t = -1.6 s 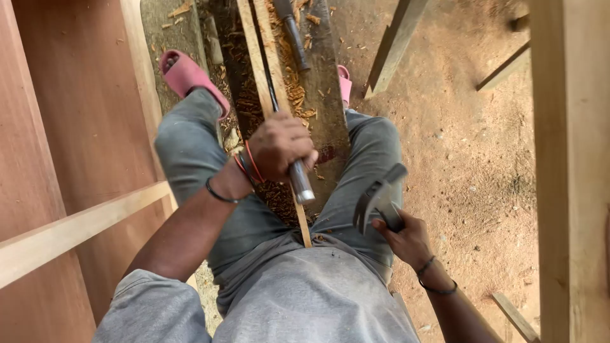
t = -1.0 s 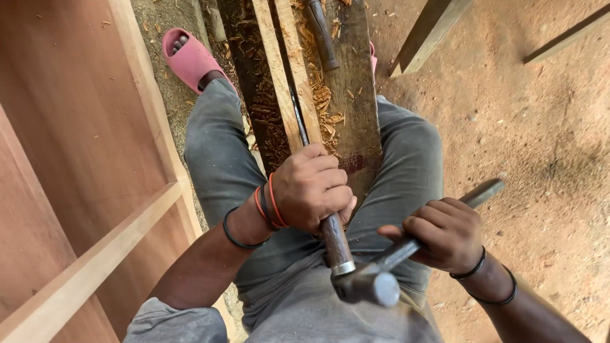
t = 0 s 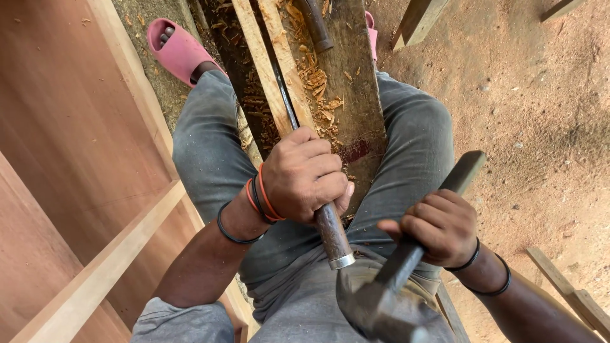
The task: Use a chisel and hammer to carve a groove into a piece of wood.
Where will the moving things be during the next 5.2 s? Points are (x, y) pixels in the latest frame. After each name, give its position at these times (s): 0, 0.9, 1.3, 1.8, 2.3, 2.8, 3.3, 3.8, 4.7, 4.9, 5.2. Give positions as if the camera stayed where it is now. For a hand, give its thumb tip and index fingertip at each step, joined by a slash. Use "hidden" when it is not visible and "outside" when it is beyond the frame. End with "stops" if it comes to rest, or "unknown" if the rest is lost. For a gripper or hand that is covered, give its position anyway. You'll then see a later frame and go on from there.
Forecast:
narrow chisel with wooden handle: (312, 174) (311, 176) (309, 170) (309, 168) (305, 165) (306, 159) (302, 158) (299, 148) (304, 167) (302, 155) (301, 150)
metal claw hammer: (408, 255) (401, 253) (394, 238) (396, 252) (394, 249) (386, 225) (385, 227) (383, 234) (392, 232) (388, 246) (385, 230)
left hand: (351, 193)/(324, 192) (346, 192)/(322, 191) (344, 188)/(322, 187) (345, 186)/(321, 186) (342, 186)/(319, 184) (340, 182)/(321, 180) (336, 171)/(320, 172) (333, 163)/(313, 164) (341, 196)/(323, 198) (336, 165)/(319, 166) (335, 161)/(318, 163)
right hand: (375, 229)/(409, 230) (376, 217)/(408, 229) (369, 221)/(400, 223) (368, 224)/(402, 227) (366, 226)/(399, 227) (361, 210)/(397, 215) (363, 200)/(394, 209) (359, 206)/(390, 213) (364, 217)/(403, 222) (361, 233)/(396, 227) (358, 223)/(392, 215)

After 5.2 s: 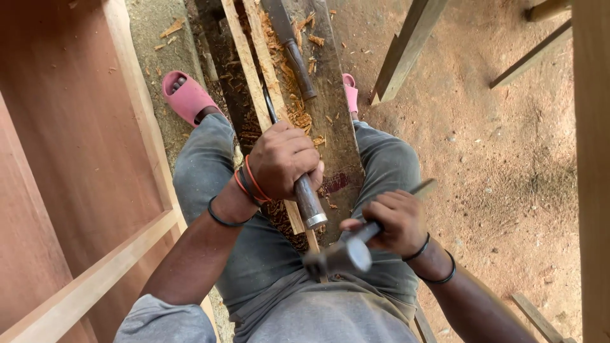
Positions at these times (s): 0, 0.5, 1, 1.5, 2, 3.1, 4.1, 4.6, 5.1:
narrow chisel with wooden handle: (290, 156) (288, 147) (286, 146) (288, 146) (284, 142) (286, 178) (295, 169) stops
metal claw hammer: (367, 232) (358, 210) (368, 228) (358, 203) (362, 224) (397, 195) (378, 237) (376, 255) (375, 246)
left hand: (319, 166)/(305, 167) (318, 155)/(305, 157) (315, 151)/(303, 153) (316, 162)/(302, 158) (312, 159)/(299, 156) (314, 217)/(298, 207) (311, 205)/(304, 192) (311, 201)/(305, 190) (308, 199)/(303, 189)
right hand: (342, 227)/(372, 218) (337, 198)/(361, 203) (344, 204)/(368, 207) (340, 188)/(361, 194) (342, 196)/(363, 203) (391, 208)/(397, 216) (362, 254)/(384, 220) (362, 260)/(380, 230) (359, 234)/(379, 223)

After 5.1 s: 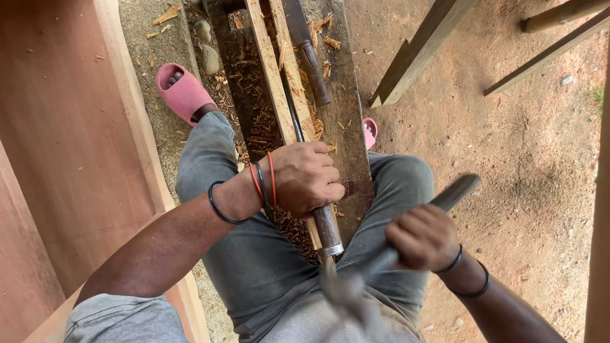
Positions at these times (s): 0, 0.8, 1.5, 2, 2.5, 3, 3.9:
narrow chisel with wooden handle: (310, 170) (311, 164) (311, 178) (312, 170) (310, 168) (296, 138) (303, 164)
metal claw hammer: (391, 255) (397, 235) (396, 267) (398, 265) (396, 241) (395, 237) (399, 259)
left hand: (325, 205)/(320, 194) (325, 202)/(321, 192) (326, 212)/(321, 203) (321, 203)/(321, 191) (321, 197)/(317, 186) (312, 167)/(305, 160) (328, 193)/(315, 185)
right hand: (376, 243)/(395, 232) (373, 253)/(401, 223) (377, 288)/(398, 247) (379, 284)/(405, 246) (371, 253)/(405, 226) (379, 254)/(399, 224) (380, 283)/(404, 243)

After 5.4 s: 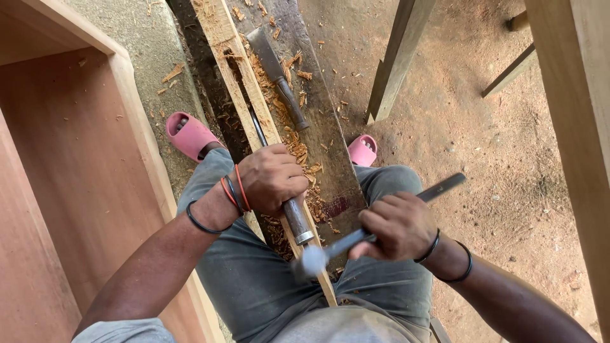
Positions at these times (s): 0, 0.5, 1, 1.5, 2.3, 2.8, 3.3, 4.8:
narrow chisel with wooden handle: (278, 177) (277, 173) (276, 176) (276, 167) (280, 168) (269, 150) (256, 175) (299, 190)
metal claw hammer: (367, 232) (369, 259) (360, 218) (374, 255) (370, 246) (366, 208) (395, 233) (397, 256)
left hand: (303, 194)/(289, 188) (301, 195)/(289, 188) (296, 192)/(288, 184) (301, 184)/(287, 178) (303, 182)/(290, 177) (290, 170)/(283, 167) (289, 205)/(272, 206) (316, 222)/(311, 214)
right hand: (351, 256)/(374, 227) (363, 291)/(372, 238) (352, 235)/(368, 209) (365, 285)/(380, 239) (365, 269)/(378, 223) (358, 226)/(374, 201) (397, 247)/(411, 230) (375, 278)/(400, 243)

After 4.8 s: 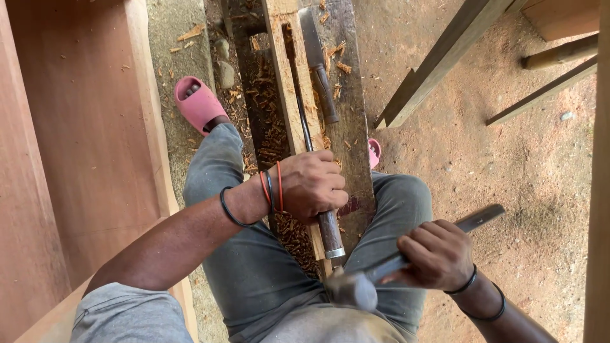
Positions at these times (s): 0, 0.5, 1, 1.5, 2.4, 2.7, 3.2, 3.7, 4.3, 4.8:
narrow chisel with wooden handle: (316, 174) (314, 169) (311, 150) (317, 175) (317, 176) (314, 174) (312, 172) (311, 170) (312, 166) (311, 164)
metal claw hammer: (402, 260) (397, 254) (396, 235) (403, 262) (400, 262) (402, 261) (400, 252) (397, 242) (398, 259) (398, 244)
left hand: (325, 210)/(324, 201) (327, 206)/(323, 193) (331, 176)/(322, 169) (329, 215)/(326, 203) (332, 210)/(326, 200) (328, 207)/(323, 197) (323, 206)/(321, 194) (324, 203)/(321, 192) (324, 199)/(320, 188) (329, 194)/(321, 185)
right hand: (377, 277)/(407, 248) (371, 268)/(400, 236) (375, 250)/(403, 223) (387, 275)/(409, 242) (378, 274)/(407, 241) (376, 272)/(407, 242) (380, 269)/(407, 239) (375, 253)/(404, 230) (383, 254)/(403, 234) (382, 259)/(405, 230)

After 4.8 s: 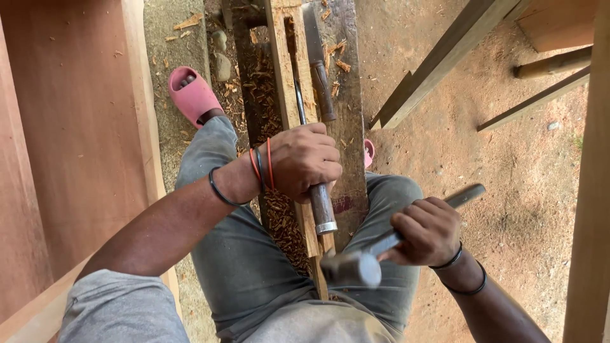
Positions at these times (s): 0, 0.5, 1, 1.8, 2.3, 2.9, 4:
narrow chisel with wooden handle: (311, 157) (310, 154) (309, 150) (308, 140) (299, 152) (307, 168) (309, 166)
metal claw hammer: (393, 240) (387, 222) (386, 241) (380, 216) (389, 238) (391, 254) (386, 252)
left hand: (327, 188)/(320, 178) (320, 186)/(322, 175) (324, 180)/(319, 171) (320, 167)/(315, 160) (317, 187)/(309, 182) (333, 195)/(321, 189) (331, 198)/(322, 190)
right hand: (376, 254)/(400, 228) (362, 236)/(390, 212) (369, 250)/(394, 225) (361, 229)/(389, 213) (368, 255)/(396, 231) (372, 266)/(393, 238) (362, 270)/(389, 240)

